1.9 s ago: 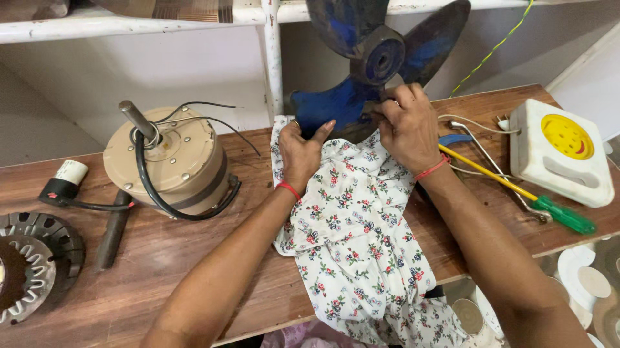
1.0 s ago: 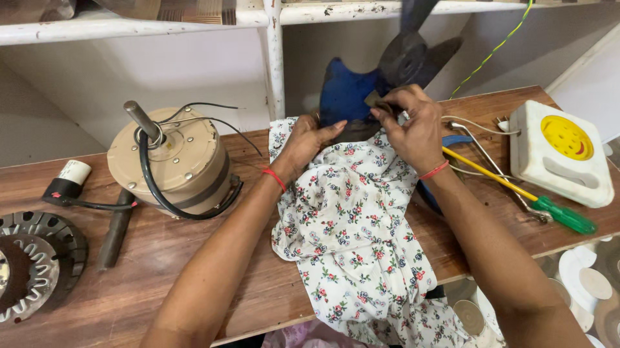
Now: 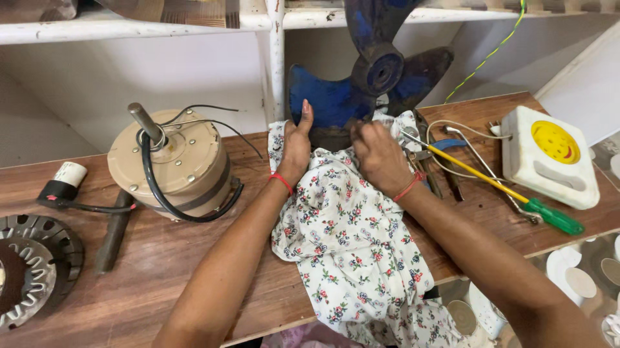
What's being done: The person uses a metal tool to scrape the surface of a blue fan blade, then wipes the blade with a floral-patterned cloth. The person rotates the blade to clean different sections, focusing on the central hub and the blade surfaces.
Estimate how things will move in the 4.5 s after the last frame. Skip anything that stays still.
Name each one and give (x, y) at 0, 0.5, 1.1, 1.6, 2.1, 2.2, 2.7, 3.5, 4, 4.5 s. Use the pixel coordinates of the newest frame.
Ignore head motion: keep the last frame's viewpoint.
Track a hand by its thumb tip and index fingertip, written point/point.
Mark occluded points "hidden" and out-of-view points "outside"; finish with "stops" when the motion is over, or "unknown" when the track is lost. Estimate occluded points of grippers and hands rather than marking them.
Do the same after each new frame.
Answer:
blue three-blade fan propeller: (371, 75) (377, 75) (380, 77) (382, 75) (381, 74) (383, 76) (384, 73) (392, 74) (375, 83) (375, 82)
left hand: (308, 103)/(304, 121) (310, 102)/(302, 124) (316, 103)/(306, 126) (317, 101)/(311, 125) (318, 101)/(323, 126) (317, 103)/(321, 123) (319, 100)/(319, 134) (338, 101)/(327, 144) (315, 135)/(345, 138) (310, 124)/(344, 128)
right hand: (361, 141)/(356, 125) (366, 135)/(358, 119) (368, 136)/(361, 125) (369, 137)/(367, 133) (369, 140)/(366, 130) (375, 132)/(372, 125) (366, 136)/(362, 132) (371, 167)/(368, 159) (378, 129)/(373, 115) (370, 137)/(371, 124)

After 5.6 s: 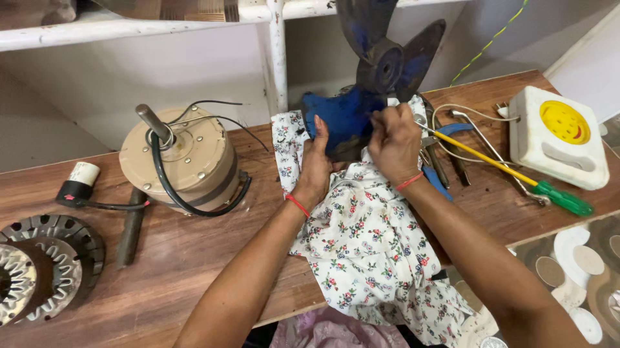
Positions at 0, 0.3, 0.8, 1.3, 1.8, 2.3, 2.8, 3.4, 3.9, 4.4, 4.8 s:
left hand: (314, 116)/(343, 128) (313, 118)/(339, 124) (312, 117)/(339, 125) (313, 115)/(337, 123) (314, 113)/(338, 125) (320, 115)/(339, 130) (312, 114)/(341, 127) (288, 119)/(320, 113) (301, 109)/(339, 132) (319, 111)/(335, 122) (317, 110)/(333, 108)
right hand: (372, 127)/(372, 123) (368, 125)/(367, 120) (365, 117)/(368, 122) (366, 114)/(365, 113) (367, 103)/(369, 105) (362, 95)/(365, 101) (343, 111)/(343, 108) (335, 137)/(332, 132) (366, 127)/(369, 128) (373, 131)/(375, 126) (369, 127)/(370, 119)

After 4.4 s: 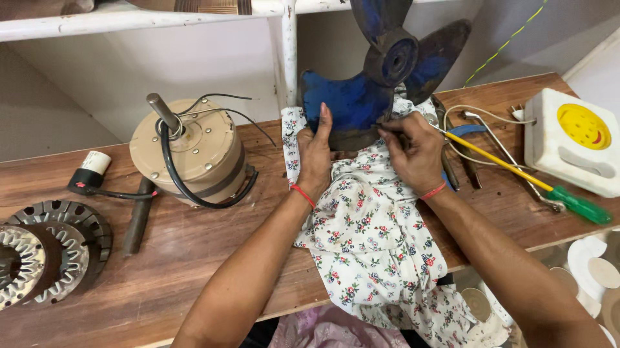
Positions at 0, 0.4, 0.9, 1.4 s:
left hand: (330, 110)/(346, 121) (328, 109)/(344, 107) (343, 120)/(341, 116) (344, 120)/(337, 115)
right hand: (383, 132)/(386, 127) (380, 127)/(381, 119) (378, 142)/(371, 132) (376, 142)/(374, 131)

